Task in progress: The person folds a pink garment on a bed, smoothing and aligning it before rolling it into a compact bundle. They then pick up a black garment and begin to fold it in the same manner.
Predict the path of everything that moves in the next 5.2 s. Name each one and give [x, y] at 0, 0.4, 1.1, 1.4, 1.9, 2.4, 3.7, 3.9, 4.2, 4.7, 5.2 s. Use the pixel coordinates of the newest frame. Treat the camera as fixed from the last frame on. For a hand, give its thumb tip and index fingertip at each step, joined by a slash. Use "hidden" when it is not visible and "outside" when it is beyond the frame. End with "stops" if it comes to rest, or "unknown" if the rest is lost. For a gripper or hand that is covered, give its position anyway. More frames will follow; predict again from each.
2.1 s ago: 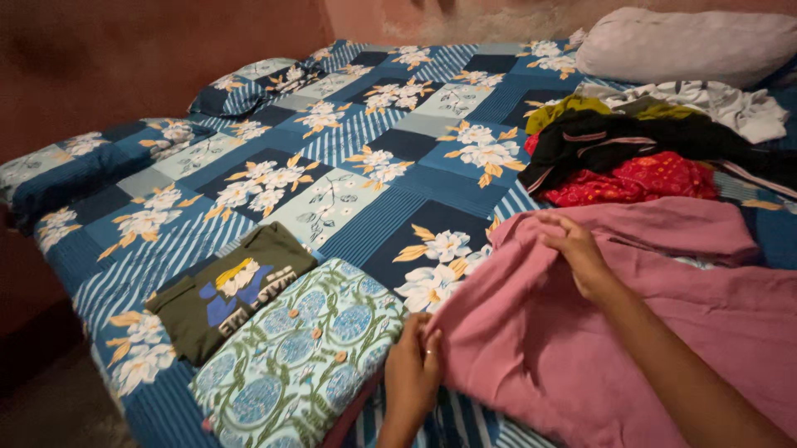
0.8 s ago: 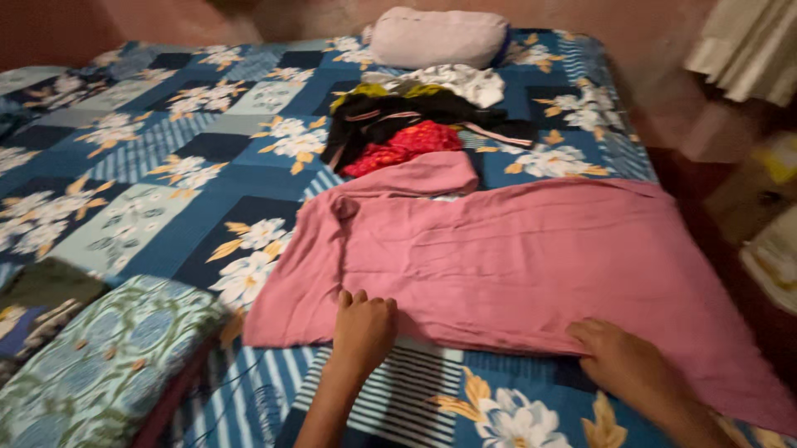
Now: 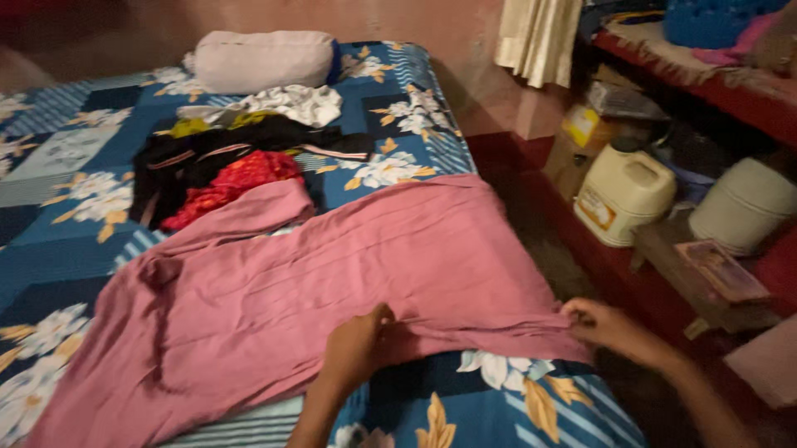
pink long-sleeved garment: [336, 280] [338, 272] [346, 270] [344, 266] [334, 273] [320, 281] [263, 282] [258, 285] [249, 283] [253, 281] [262, 276]
left hand: [392, 339]/[389, 318] [459, 333]/[459, 318] [443, 286]/[437, 291] [439, 295]/[427, 293] [402, 315]/[379, 317] [320, 317]/[309, 319] [45, 369]/[44, 371] [37, 368]/[32, 362] [35, 410]/outside [40, 381]/[31, 354] [203, 382]/[148, 333]
right hand: [567, 333]/[560, 317] [546, 350]/[541, 311] [542, 261]/[535, 261] [548, 287]/[534, 270] [506, 272]/[504, 260] [397, 292]/[399, 275] [124, 337]/[150, 329] [135, 333]/[158, 337] [137, 294]/[141, 300] [151, 278]/[143, 282] [146, 259]/[146, 249]

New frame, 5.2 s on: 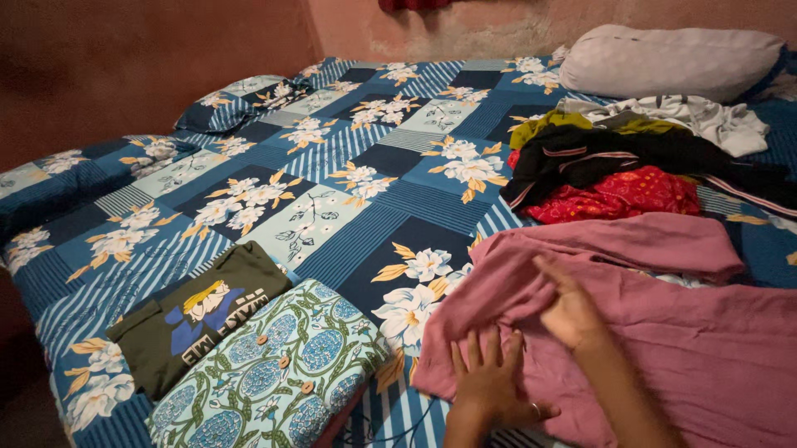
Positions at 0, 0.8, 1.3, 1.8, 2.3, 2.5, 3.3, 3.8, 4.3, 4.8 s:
pink long-sleeved garment: [679, 352] [778, 396] [778, 402] [773, 399] [770, 402] [776, 398] [759, 396] [788, 411] [776, 401] [730, 358]
left hand: [553, 418]/[509, 329] [490, 373]/[491, 347] [474, 365]/[467, 342] [470, 394]/[457, 360] [511, 403]/[506, 391] [588, 443]/[570, 367] outside/[617, 400] outside/[638, 384] [638, 447]/[573, 360] [651, 352]/[602, 285]
right hand: [544, 262]/[539, 250] [642, 401]/[651, 360] [687, 441]/[685, 379] [699, 442]/[713, 387] outside/[729, 405] [763, 442]/[779, 386] [732, 429]/outside [757, 445]/outside outside/[682, 397] [681, 265]/[726, 252]

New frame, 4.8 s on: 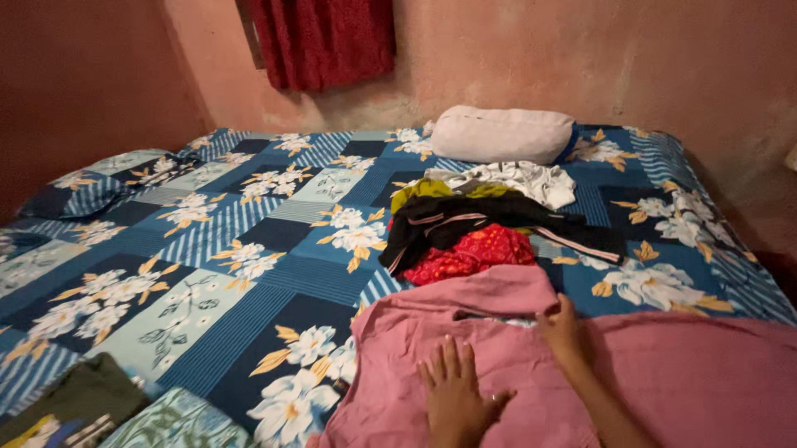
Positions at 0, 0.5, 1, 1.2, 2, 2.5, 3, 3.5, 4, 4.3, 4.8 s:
pink long-sleeved garment: [579, 386] [567, 389] [576, 409] [584, 405] [588, 423] [583, 426] [594, 434] outside outside [590, 441] [556, 434]
left hand: [512, 397]/[469, 339] [500, 380]/[453, 345] [374, 340]/[327, 320] [424, 343]/[393, 315] [509, 371]/[506, 368] [676, 396]/[675, 390] [672, 403]/[675, 400] [645, 412]/[655, 409] [400, 394]/[386, 369] [361, 385]/[360, 364] [372, 377]/[361, 379]
right hand: [533, 308]/[562, 293] [517, 324]/[512, 300] [524, 404]/[524, 404] [586, 361]/[585, 348] [755, 376]/[737, 358] [796, 386]/outside outside outside [549, 395]/[551, 376] [467, 404]/[464, 357] outside

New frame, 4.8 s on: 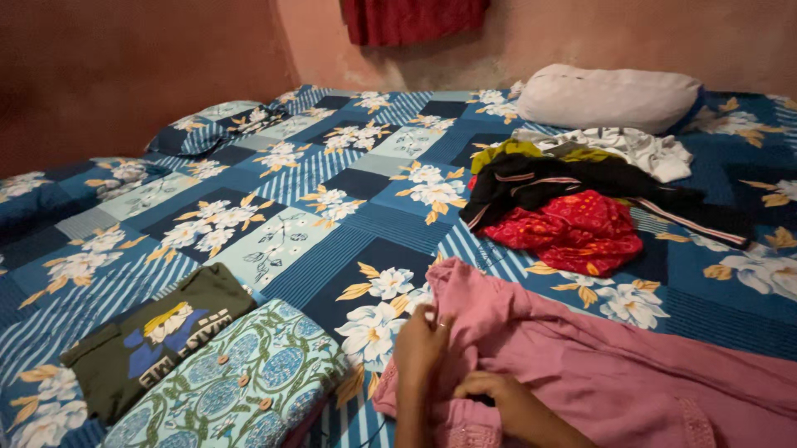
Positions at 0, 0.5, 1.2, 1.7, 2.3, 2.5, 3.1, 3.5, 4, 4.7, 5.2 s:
pink long-sleeved garment: [648, 396] [645, 394] [664, 396] [653, 395] [664, 398] [672, 399] [683, 404] [684, 409] [685, 413] [693, 432] [709, 435]
left hand: [454, 317]/[442, 318] [457, 322]/[440, 318] [485, 320]/[469, 305] [469, 333]/[472, 320] [452, 313]/[448, 294] [451, 318]/[448, 298] [446, 277]/[440, 275] [531, 323]/[519, 293] [587, 364]/[548, 311] [664, 437]/[619, 361] outside/[673, 445]
right hand: [473, 407]/[458, 396] [492, 410]/[475, 390] [550, 359]/[548, 351] [623, 324]/[644, 316] [647, 340]/[632, 332] [683, 350]/[674, 326] [682, 374]/[687, 341] [691, 357]/[693, 345] [671, 371]/[711, 334] [648, 399]/[654, 353] [720, 410]/[720, 393]

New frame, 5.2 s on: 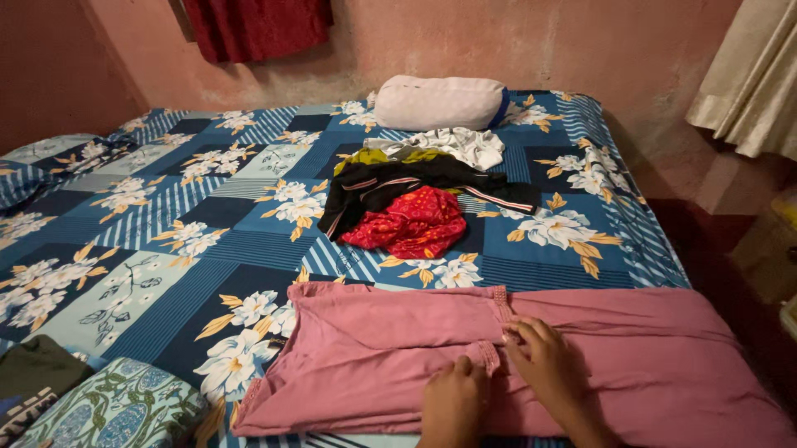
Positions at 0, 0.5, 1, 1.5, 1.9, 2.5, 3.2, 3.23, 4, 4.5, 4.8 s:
pink long-sleeved garment: [504, 358] [505, 361] [513, 358] [511, 362] [517, 362] [518, 360] [492, 362] [492, 362] [491, 344] [486, 349] [482, 347]
left hand: [488, 388]/[483, 375] [465, 406]/[457, 369] [513, 432]/[469, 360] [493, 419]/[459, 369] [497, 417]/[465, 367] [589, 437]/[552, 376] [710, 445]/[677, 371] [710, 443]/[682, 371] [696, 341]/[674, 312] [670, 354]/[666, 326] [662, 379]/[659, 356]
right hand: [509, 337]/[509, 324] [486, 372]/[493, 347] [511, 351]/[518, 340] [476, 391]/[474, 345] [493, 387]/[495, 339] [588, 404]/[597, 362] outside/[728, 426] [767, 447]/[727, 426] outside/[719, 357] [759, 331]/[768, 325] [590, 371]/[592, 314]

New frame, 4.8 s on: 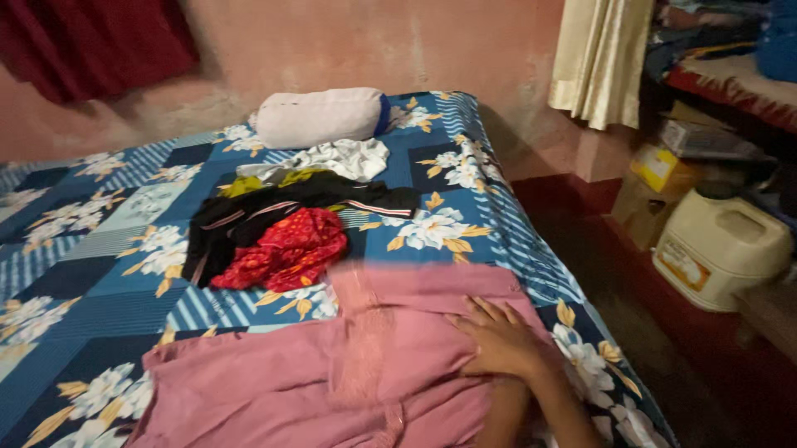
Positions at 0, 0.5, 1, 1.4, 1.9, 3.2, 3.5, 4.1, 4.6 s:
pink long-sleeved garment: [361, 371] [337, 391] [332, 391] [323, 396] [337, 385] [351, 383] [351, 384] [350, 384] [338, 383]
left hand: [529, 356]/[525, 334] [429, 420]/[424, 400] [339, 392]/[337, 361] outside/[314, 438] [347, 306]/[321, 294] [336, 298]/[337, 321] [358, 332]/[340, 313] [330, 327]/[318, 317] [355, 340]/[337, 302]
right hand: [455, 370]/[455, 311] [426, 359]/[423, 317] [459, 392]/[431, 354] [466, 444]/[457, 415] [433, 309]/[436, 297] [420, 288]/[424, 299] [417, 281]/[423, 292] [460, 300]/[466, 281] [402, 323]/[401, 287]

